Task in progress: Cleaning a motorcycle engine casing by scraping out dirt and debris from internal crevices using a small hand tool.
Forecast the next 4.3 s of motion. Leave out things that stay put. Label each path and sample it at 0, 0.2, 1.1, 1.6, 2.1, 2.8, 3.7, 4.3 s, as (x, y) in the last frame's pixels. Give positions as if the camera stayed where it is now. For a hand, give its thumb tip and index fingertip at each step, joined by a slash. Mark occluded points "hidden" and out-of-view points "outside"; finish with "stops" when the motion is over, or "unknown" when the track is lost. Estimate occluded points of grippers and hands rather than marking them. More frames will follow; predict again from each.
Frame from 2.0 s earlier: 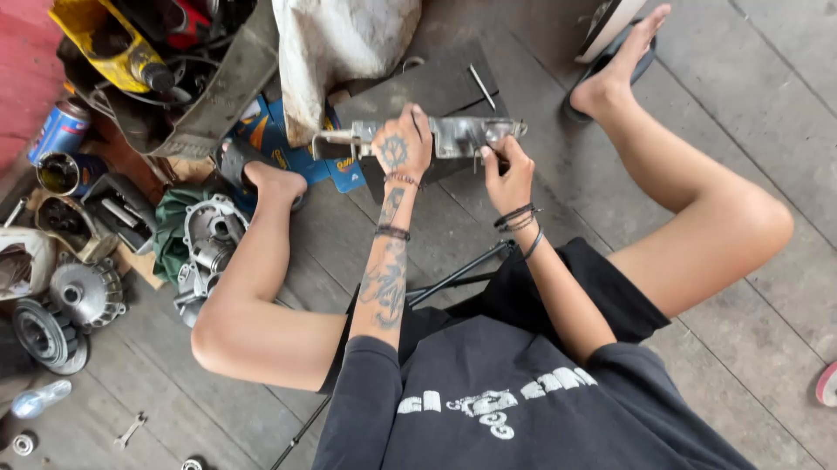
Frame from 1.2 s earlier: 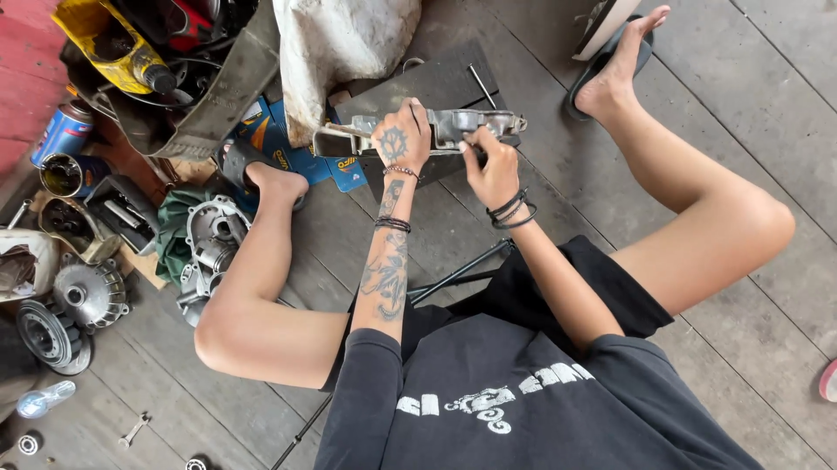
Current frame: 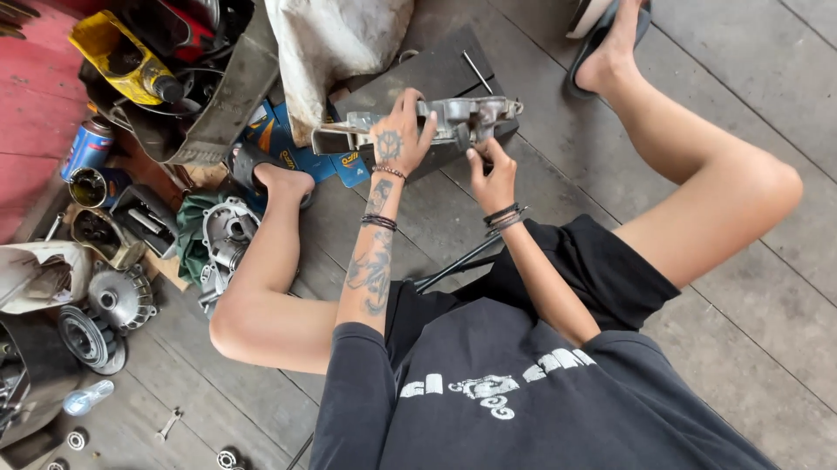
silver engine casing: (438, 124) (437, 121) (437, 120) (438, 121) (427, 100) (420, 92) (432, 103) (424, 104)
black-handled wire brush: (472, 148) (469, 146) (475, 142) (480, 146) (483, 162) (473, 136) (531, 126) (522, 137)
left hand: (434, 115)/(423, 102) (434, 114)/(421, 102) (432, 110)/(421, 99) (431, 113)/(421, 102) (449, 113)/(416, 58) (430, 99)/(386, 90) (451, 115)/(403, 102) (430, 129)/(383, 115)
right hand: (472, 149)/(474, 155) (469, 150)/(472, 153) (472, 145)/(477, 148) (478, 148)/(483, 150) (485, 180)/(492, 167) (483, 152)/(481, 125) (536, 139)/(536, 131) (520, 101)/(525, 96)

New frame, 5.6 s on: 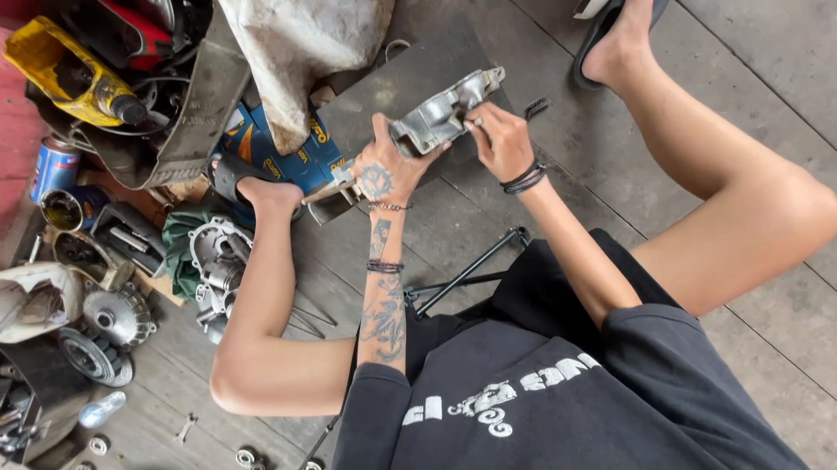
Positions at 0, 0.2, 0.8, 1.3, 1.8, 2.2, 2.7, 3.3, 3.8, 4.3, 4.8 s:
thin metal pick tool: (468, 123) (477, 114) (477, 103) (493, 115) (474, 126) (466, 117) (474, 126) (472, 129) stops
left hand: (448, 144)/(390, 131) (450, 144)/(390, 125) (451, 148)/(392, 130) (449, 145)/(392, 131) (449, 151)/(393, 134) (450, 150)/(392, 130) stops
right hand: (466, 120)/(468, 124) (478, 108)/(473, 111) (473, 100)/(475, 110) (480, 112)/(475, 119) (491, 138)/(492, 129) (475, 124)/(484, 123) (482, 138)/(485, 139) (480, 133)/(485, 135) (475, 138)/(482, 141) stops

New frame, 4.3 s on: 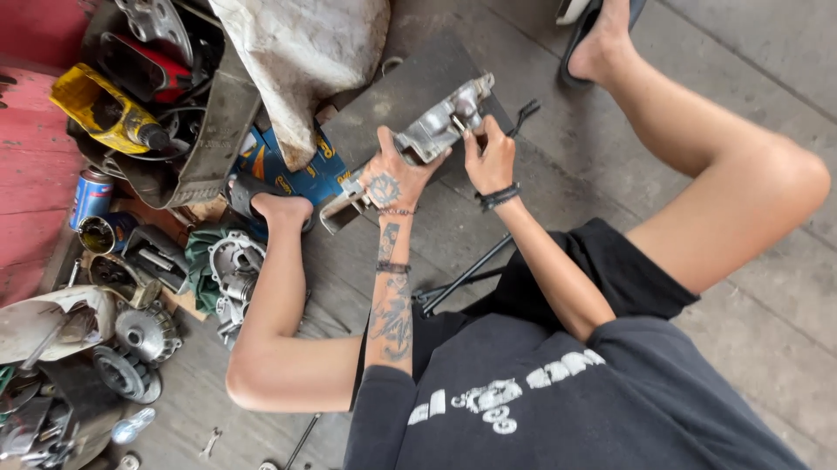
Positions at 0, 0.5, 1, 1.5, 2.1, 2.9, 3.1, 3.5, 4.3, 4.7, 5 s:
silver engine casing: (421, 137) (421, 134) (422, 134) (420, 132) (424, 127) (412, 119) (414, 127) (418, 125) stops
black-handled wire brush: (519, 123) (519, 123) (519, 123) (519, 123) (519, 123) (519, 123) (519, 123) (511, 109) (449, 22) (497, 109) (501, 122)
thin metal pick tool: (460, 125) (460, 126) (461, 134) (497, 100) (488, 121) (492, 105) (529, 152) (483, 171) (483, 171) (483, 171) hidden
left hand: (453, 151)/(394, 140) (449, 147)/(395, 139) (448, 152)/(393, 139) (445, 149)/(389, 139) (446, 150)/(392, 137) (427, 143)/(373, 127) (425, 154)/(385, 141) (435, 149)/(388, 133) (431, 142)/(380, 127) stops
right hand: (469, 133)/(476, 139) (467, 133)/(474, 138) (470, 143)/(476, 145) (500, 113)/(508, 103) (514, 136)/(523, 141) (499, 120)/(508, 117) (521, 155)/(530, 153) (499, 163)/(511, 160) (489, 156)/(480, 138) (496, 157)/(490, 145) (483, 158)/(484, 154)

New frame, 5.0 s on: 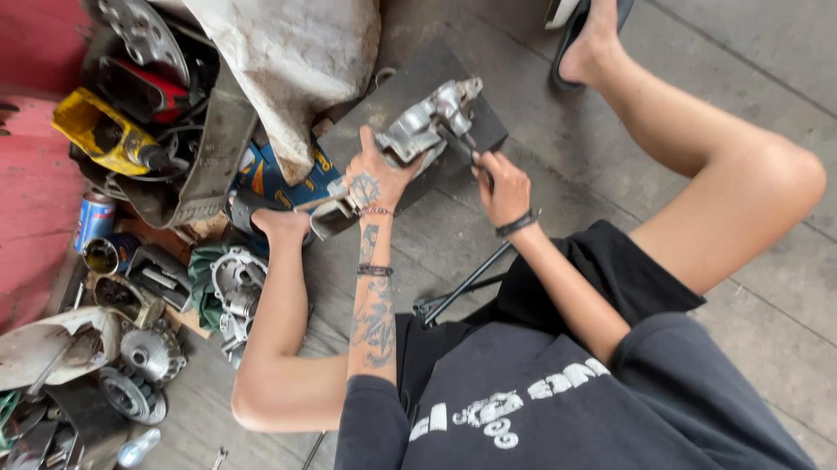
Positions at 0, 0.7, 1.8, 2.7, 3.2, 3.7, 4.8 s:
silver engine casing: (408, 137) (409, 144) (408, 142) (406, 146) (410, 156) (406, 150) (403, 140)
black-handled wire brush: (469, 154) (463, 158) (464, 156) (436, 157) (473, 208) (487, 194) (443, 185)
right hand: (477, 171)/(477, 167) (472, 171)/(472, 167) (479, 176)/(475, 172) (474, 165)/(470, 165) (478, 173)/(478, 172) (474, 175)/(475, 172) (476, 191)/(480, 195)

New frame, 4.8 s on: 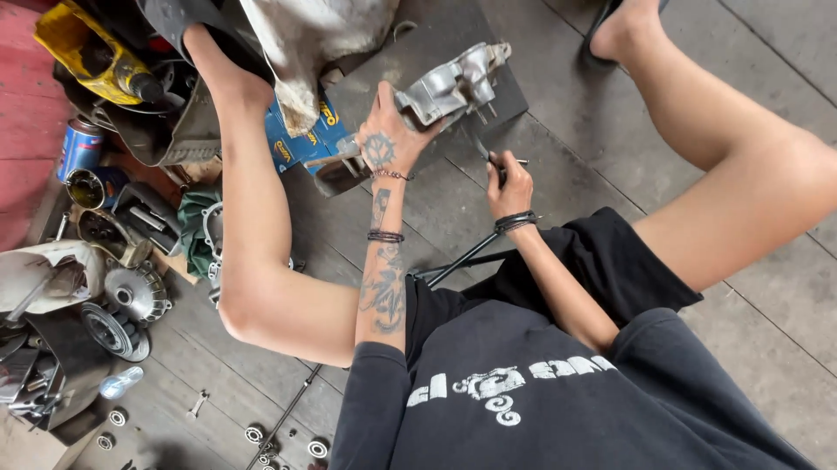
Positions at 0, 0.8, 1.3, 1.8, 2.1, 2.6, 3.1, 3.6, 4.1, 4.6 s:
black-handled wire brush: (487, 153) (486, 113) (487, 124) (486, 116) (490, 110) (486, 121) (495, 113) (492, 122) (489, 120) (499, 117)
left hand: (454, 114)/(394, 99) (449, 123)/(399, 93) (441, 123)/(391, 97) (442, 120)/(393, 97) (445, 113)/(394, 100) (441, 121)/(391, 97) stops
right hand: (493, 165)/(497, 170) (492, 127)/(492, 128) (493, 139)/(495, 139) (490, 128)/(491, 127) (495, 115)/(497, 123) (492, 135)/(496, 137) (503, 122)/(508, 120) (493, 130)/(498, 126) (496, 134)/(501, 133) (507, 122)/(512, 120)

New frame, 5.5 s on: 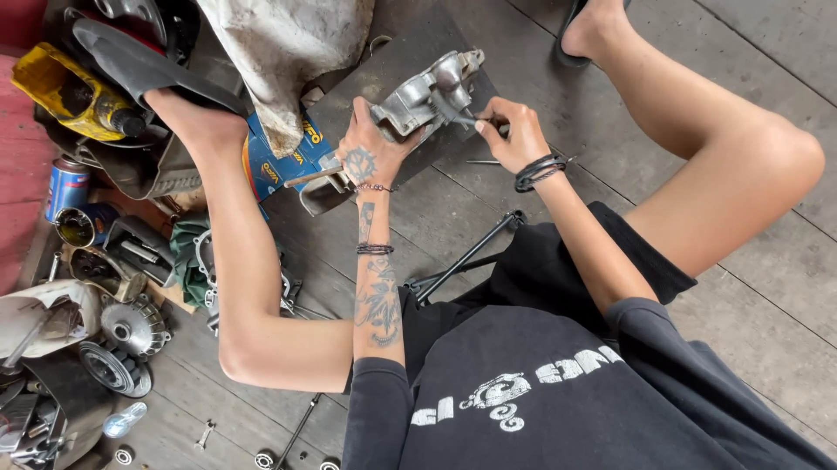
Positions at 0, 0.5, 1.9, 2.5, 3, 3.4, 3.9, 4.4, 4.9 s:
black-handled wire brush: (473, 120) (472, 117) (482, 128) (468, 126) (468, 110) (462, 121) stops
right hand: (479, 125)/(481, 123) (482, 122)/(484, 122) (487, 136)/(489, 133) (474, 139)/(475, 138) (474, 119)/(477, 119) (465, 145)/(468, 141) (452, 131)/(453, 137) stops

